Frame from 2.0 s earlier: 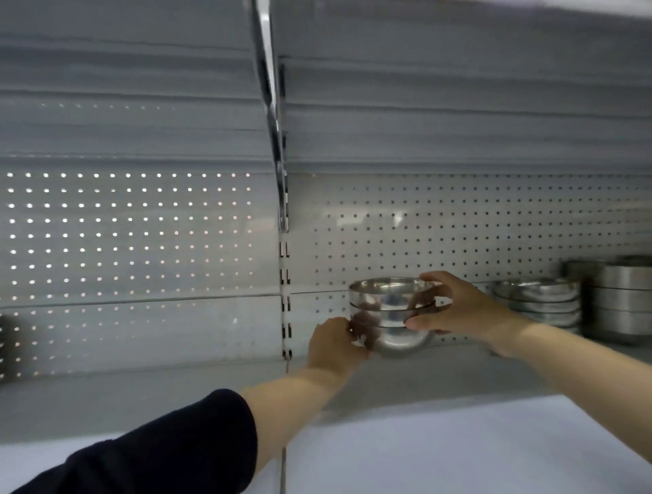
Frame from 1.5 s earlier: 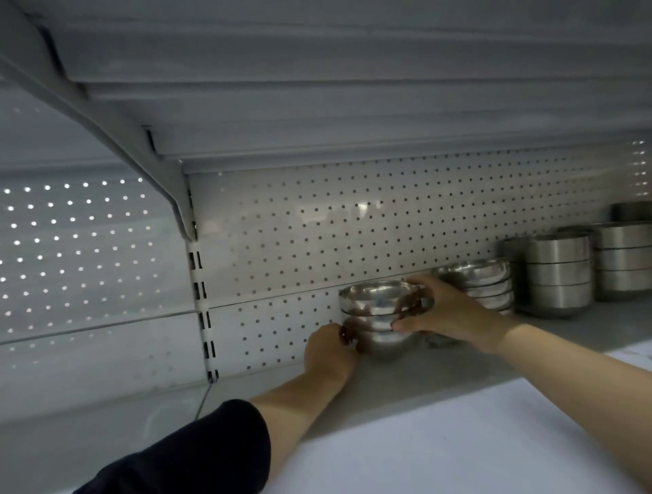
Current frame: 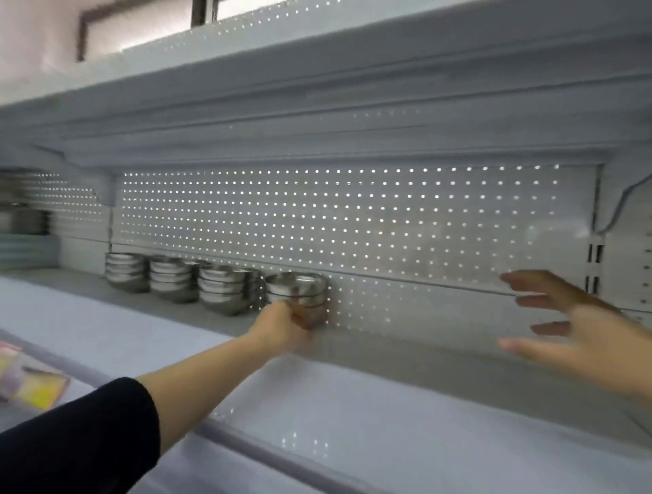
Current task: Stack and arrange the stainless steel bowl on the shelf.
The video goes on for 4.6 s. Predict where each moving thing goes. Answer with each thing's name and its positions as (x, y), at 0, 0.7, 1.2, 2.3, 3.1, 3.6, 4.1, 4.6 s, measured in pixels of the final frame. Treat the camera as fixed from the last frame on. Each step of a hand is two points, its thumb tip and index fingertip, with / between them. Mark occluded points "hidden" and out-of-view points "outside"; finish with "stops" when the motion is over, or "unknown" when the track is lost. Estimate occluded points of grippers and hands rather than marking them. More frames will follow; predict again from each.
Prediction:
stack of stainless steel bowls: (296, 298) (296, 298) (295, 300) (293, 300) (312, 275) (504, 290) outside outside
left hand: (308, 336)/(311, 327) (261, 307)/(273, 306) (271, 313)/(275, 311) (267, 311)/(273, 312) (294, 294)/(296, 281) (449, 302)/(454, 294) (635, 336)/(634, 341) outside
right hand: (490, 355)/(484, 283) (288, 306)/(332, 271) (291, 313)/(322, 280) (294, 318)/(321, 281) (317, 288)/(343, 256) (519, 303)/(548, 254) outside outside

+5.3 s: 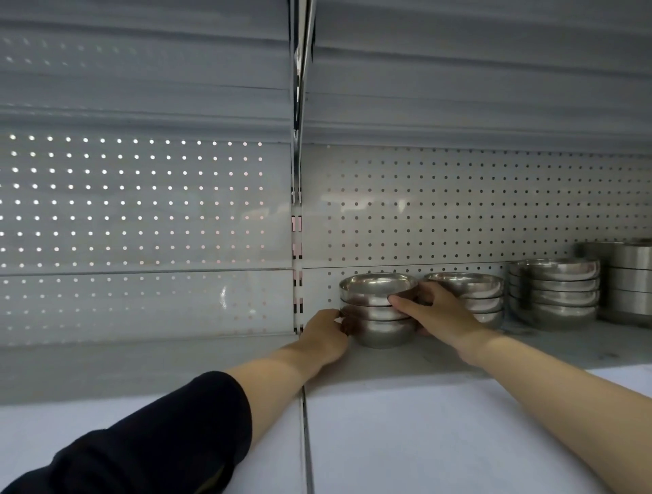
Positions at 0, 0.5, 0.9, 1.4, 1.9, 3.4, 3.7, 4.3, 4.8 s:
stack of stainless steel bowls: outside outside outside outside outside outside (176, 296) (262, 313) (255, 312)
left hand: (338, 331)/(349, 332) (305, 327)/(310, 310) (99, 331)/(133, 315) outside outside outside/(2, 302) (135, 338)/(174, 316) (221, 344)/(245, 333) (219, 346)/(243, 330)
right hand: (388, 297)/(399, 292) (380, 291)/(410, 256) (202, 291)/(229, 251) outside outside outside/(39, 264) (188, 308)/(229, 257) (280, 332)/(306, 281) (277, 330)/(302, 280)

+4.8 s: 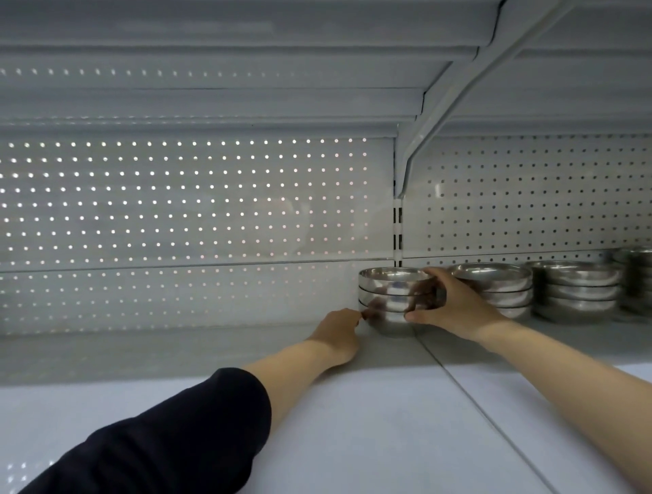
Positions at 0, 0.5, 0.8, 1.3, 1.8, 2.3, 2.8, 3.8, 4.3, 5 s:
stack of stainless steel bowls: (396, 299) (419, 295) stops
left hand: (345, 330)/(358, 317) (154, 345)/(187, 322) outside outside outside outside outside outside outside outside
right hand: (403, 316)/(414, 269) (266, 295)/(284, 264) (35, 320)/(63, 289) outside outside outside outside outside outside outside

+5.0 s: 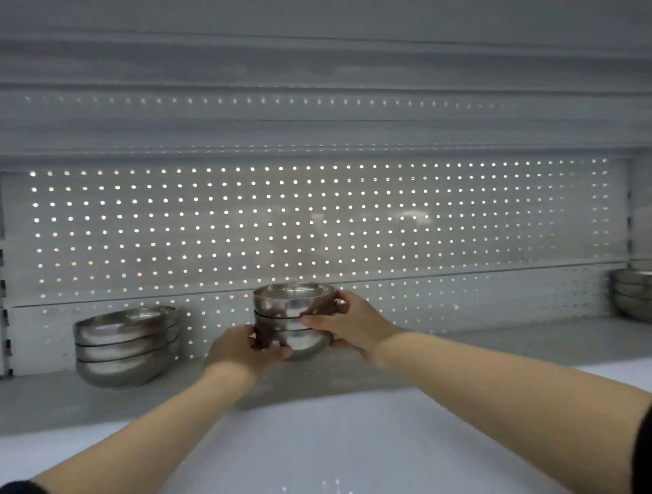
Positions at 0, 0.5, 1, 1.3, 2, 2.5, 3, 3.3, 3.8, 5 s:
stack of stainless steel bowls: (294, 320) (501, 284) (598, 284) (601, 296) (606, 302) (601, 303) (603, 303) (595, 303) (589, 302) hidden
left hand: (287, 348)/(275, 347) (498, 307)/(490, 314) (593, 309)/(589, 313) (599, 319)/(589, 322) (604, 324)/(593, 327) (598, 323)/(577, 323) (592, 332)/(600, 326) (566, 331)/(575, 326) (548, 325)/(553, 321) (67, 385)/(90, 369)
right hand: (301, 321)/(312, 301) (513, 280)/(515, 267) (618, 287)/(612, 275) (621, 297)/(618, 281) (621, 293)/(614, 285) (619, 297)/(618, 290) (615, 300)/(611, 289) (610, 300)/(609, 288) (607, 301)/(610, 288) (241, 323)/(238, 274)

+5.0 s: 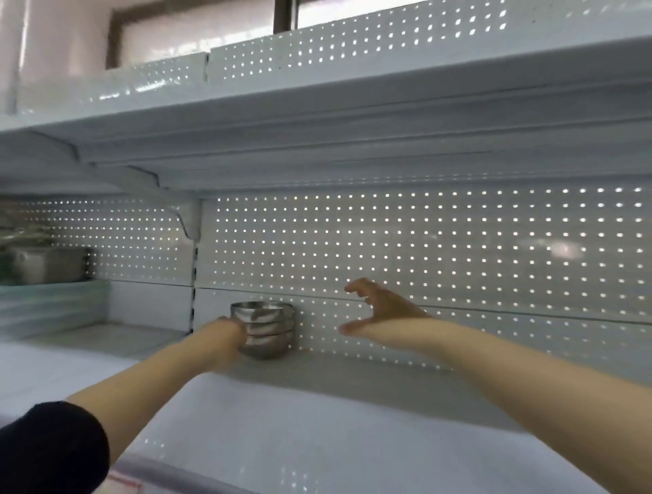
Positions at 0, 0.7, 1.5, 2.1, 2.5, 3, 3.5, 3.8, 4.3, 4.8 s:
stack of stainless steel bowls: (263, 329) (264, 328) (263, 329) (279, 324) (378, 323) (608, 351) outside outside outside outside
left hand: (226, 344)/(238, 338) (222, 339)/(229, 335) (233, 347)/(232, 344) (242, 331)/(250, 334) (340, 338)/(341, 343) (543, 367)/(553, 371) (622, 394)/(647, 405) (611, 396)/(651, 407) (610, 398)/(651, 409) (599, 399)/(628, 405)
right hand: (341, 325)/(343, 284) (278, 337)/(296, 304) (260, 333)/(286, 310) (278, 327)/(298, 306) (385, 328)/(402, 302) (648, 366)/outside outside outside outside outside

